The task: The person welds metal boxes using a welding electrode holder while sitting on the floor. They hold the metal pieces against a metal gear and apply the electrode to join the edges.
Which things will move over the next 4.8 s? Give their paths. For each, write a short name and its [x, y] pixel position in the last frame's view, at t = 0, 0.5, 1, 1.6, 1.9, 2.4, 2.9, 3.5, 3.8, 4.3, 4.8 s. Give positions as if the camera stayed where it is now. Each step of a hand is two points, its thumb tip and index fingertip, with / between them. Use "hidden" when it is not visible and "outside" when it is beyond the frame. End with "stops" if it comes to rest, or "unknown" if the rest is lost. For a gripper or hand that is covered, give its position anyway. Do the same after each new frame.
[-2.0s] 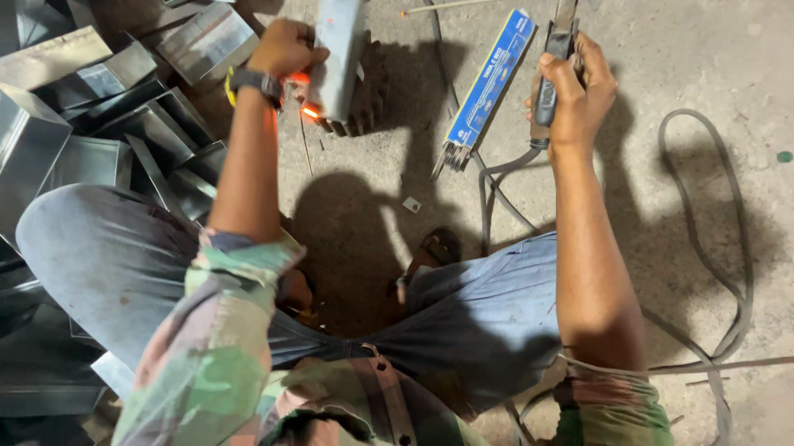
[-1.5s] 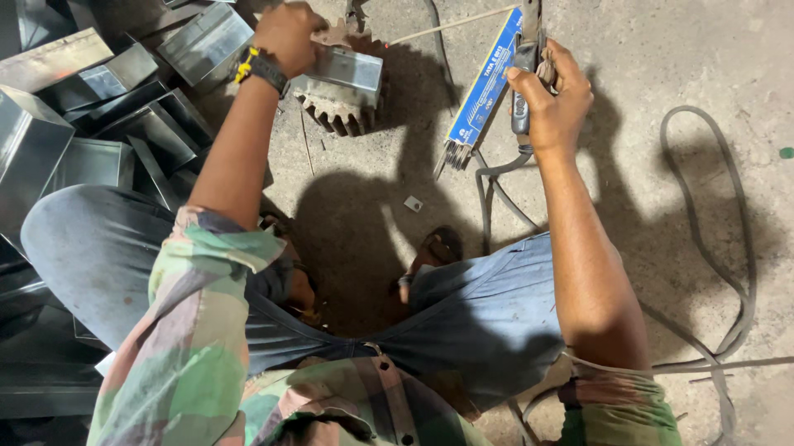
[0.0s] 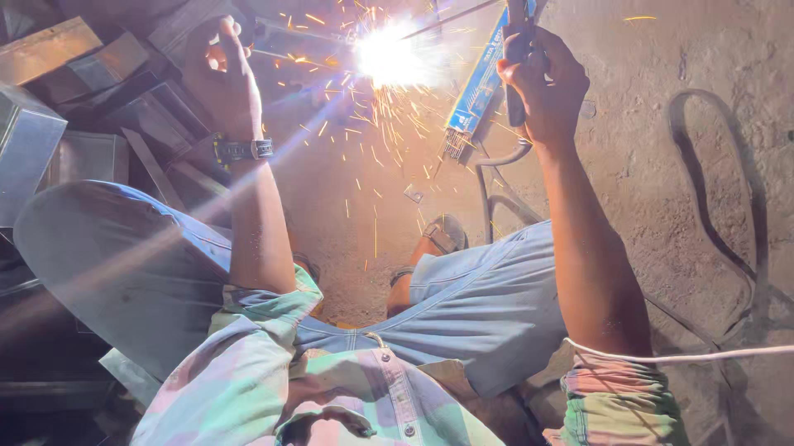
open sheet metal box: [310, 52] [310, 52] [329, 69] [323, 71] [315, 34] [313, 31] [313, 31] [313, 31] [313, 31] [310, 37] [322, 70]
left hand: [226, 24]/[228, 27] [264, 33]/[259, 23] [307, 81]/[309, 59] [299, 36]/[307, 44] [306, 31]/[302, 26] [258, 55]/[250, 58] [235, 69]/[224, 65] [252, 65]/[238, 63] [265, 65]/[254, 64] [291, 8]/outside [335, 50]/[334, 44]
right hand: [511, 68]/[518, 33] [517, 54]/[526, 19] [526, 48]/[539, 17] [516, 54]/[534, 21] [514, 61]/[528, 30] [499, 71]/[519, 33] [501, 72]/[515, 35] [503, 70]/[511, 43] [510, 59]/[525, 25] [519, 57]/[534, 25] [506, 70]/[524, 36]

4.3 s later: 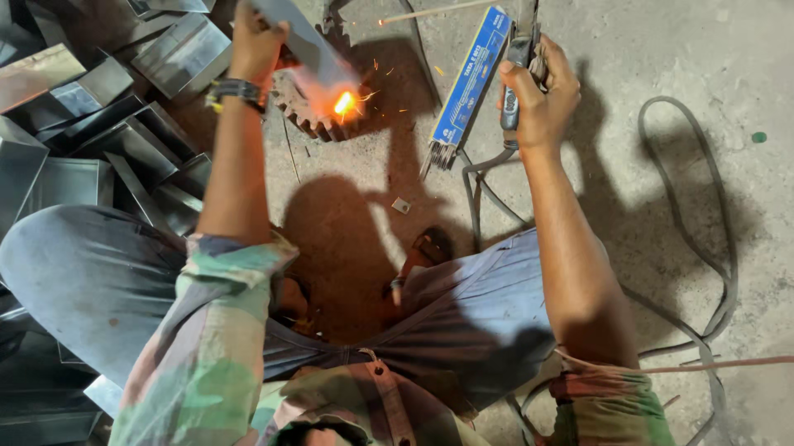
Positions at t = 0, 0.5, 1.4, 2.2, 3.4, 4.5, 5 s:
welding electrode holder with rod: [517, 68] [507, 72] [493, 72] [492, 76] [574, 66] [569, 47] [561, 40]
open sheet metal box: [304, 50] [316, 81] [309, 75] [309, 75] outside outside outside
open sheet metal box: hidden hidden hidden hidden hidden [227, 208] [235, 168]
left hand: [285, 22]/[271, 10] [328, 62]/[327, 56] [222, 24]/[219, 34] [246, 31]/[246, 38] [297, 54]/[293, 19] [273, 186]/[264, 190] [271, 160]/[268, 169]
right hand: [510, 66]/[524, 35] [498, 79]/[514, 46] [486, 88]/[496, 51] [488, 90]/[493, 53] [571, 62]/[571, 57] [564, 41]/[566, 38] [557, 35]/[560, 31]

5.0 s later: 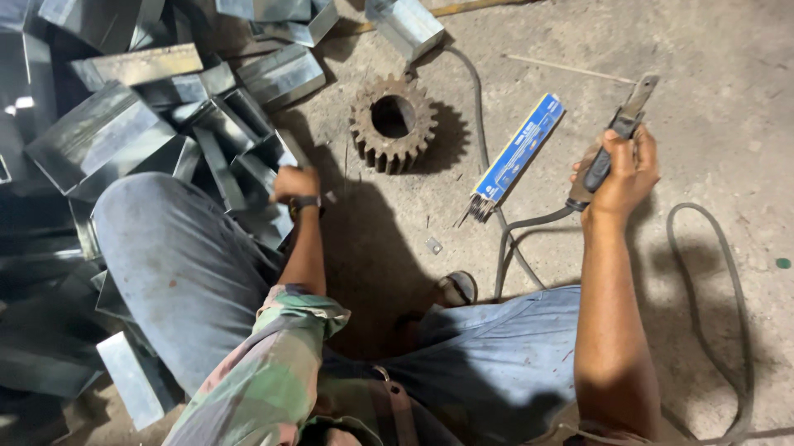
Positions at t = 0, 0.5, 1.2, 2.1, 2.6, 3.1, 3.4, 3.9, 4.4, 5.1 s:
welding electrode holder with rod: [614, 139] [613, 142] [617, 160] [594, 149] [560, 138] [547, 135] [544, 134] [544, 134] [547, 138] [558, 142]
open sheet metal box: [273, 167] [323, 91] [371, 40] [376, 72] [395, 79] stops
left hand: [305, 169]/[299, 175] [332, 107]/[332, 109] [372, 72]/[368, 74] [411, 117]/[404, 106] [342, 105]/[337, 102] [312, 86]/[306, 81] [312, 84]/[307, 79] [315, 83]/[309, 78] [323, 81]/[315, 74] [336, 85]/[327, 82]
right hand: [612, 133]/[614, 131] [612, 137]/[614, 133] [613, 153]/[627, 138] [588, 143]/[604, 128] [549, 144]/[576, 122] [535, 144]/[564, 117] [533, 145]/[559, 118] [534, 144]/[558, 116] [539, 150]/[556, 120] [548, 145]/[572, 119]

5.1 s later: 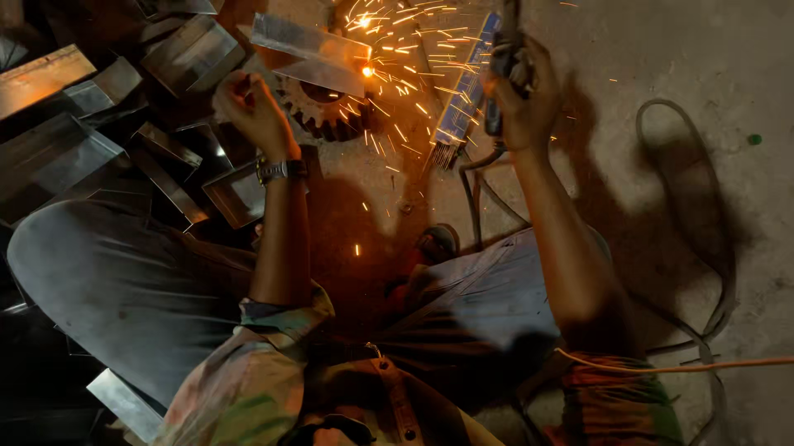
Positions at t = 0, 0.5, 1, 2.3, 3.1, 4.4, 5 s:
welding electrode holder with rod: [502, 68] [510, 59] [496, 65] [486, 71] [512, 64] [483, 71] [480, 67]
open sheet metal box: [310, 53] [298, 43] [321, 72] [304, 62] [319, 75] [308, 40] [307, 36]
left hand: [253, 71]/[244, 70] [281, 24]/[262, 11] [327, 51]/[327, 43] [224, 39]/[226, 41] [306, 93]/[306, 62] [299, 31]/[298, 46] [222, 50]/[210, 49]
right hand: [492, 75]/[512, 37] [499, 68]/[521, 36] [484, 79]/[510, 42] [481, 91]/[495, 44] [502, 69]/[527, 34] [470, 87]/[500, 42] [470, 87]/[494, 41]

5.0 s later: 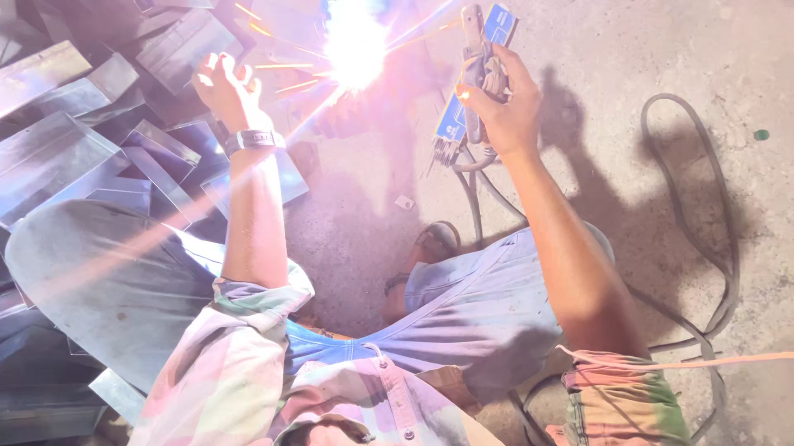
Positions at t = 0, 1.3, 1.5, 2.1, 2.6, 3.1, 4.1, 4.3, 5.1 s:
welding electrode holder with rod: [475, 72] [486, 70] [484, 72] [470, 79] [467, 80] [464, 83] [455, 82] [449, 88] [412, 111]
open sheet metal box: [308, 45] [303, 54] [302, 61] [308, 85] [298, 85] stops
left hand: [225, 59]/[214, 58] [282, 32]/[268, 21] [298, 33]/[292, 35] [289, 38]/[294, 35] outside/[204, 0] outside/[207, 6] [242, 35]/[245, 22] [229, 18]/[229, 10] [235, 24]/[232, 10]
right hand: [466, 91]/[488, 47] [472, 82]/[498, 46] [472, 82]/[497, 46] [458, 95]/[485, 53] [458, 100]/[479, 57] [454, 100]/[477, 59] [439, 114]/[478, 54] [438, 116]/[472, 58] [409, 139]/[420, 83]

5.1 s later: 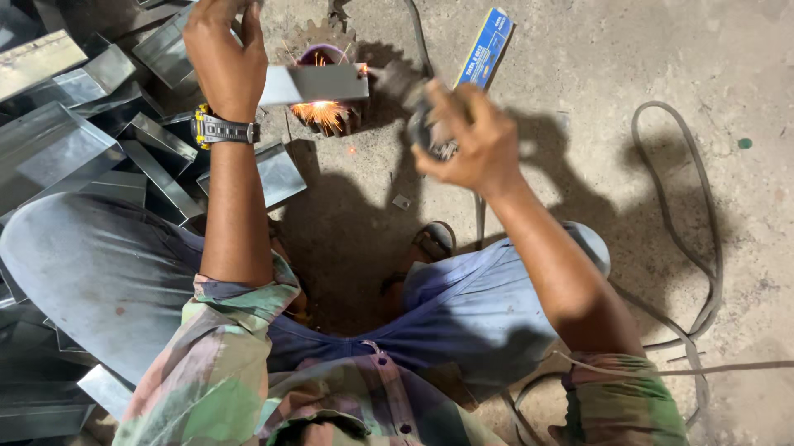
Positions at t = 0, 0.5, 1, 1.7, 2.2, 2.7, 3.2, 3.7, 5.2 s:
welding electrode holder with rod: [424, 109] [422, 107] [458, 80] [445, 92] [452, 90] [446, 89] [524, 63] [559, 71] [537, 64]
open sheet metal box: [314, 84] [319, 96] [293, 72] [303, 67] [304, 69] [304, 70] [304, 71] [291, 69] hidden
open sheet metal box: [268, 178] [268, 178] [268, 178] [268, 178] [268, 178] [268, 178] [268, 178] [268, 178] [223, 47]
left hand: [251, 13]/outside [334, 102]/[328, 73] [288, 76]/[298, 52] [267, 55]/[282, 14] unknown
right hand: [420, 136]/[435, 81] [416, 142]/[437, 80] [439, 113]/[482, 57] [429, 128]/[464, 71] [436, 128]/[462, 74] [432, 127]/[462, 73] [496, 69]/[557, 38] [540, 66]/[589, 51] [517, 67]/[566, 48]

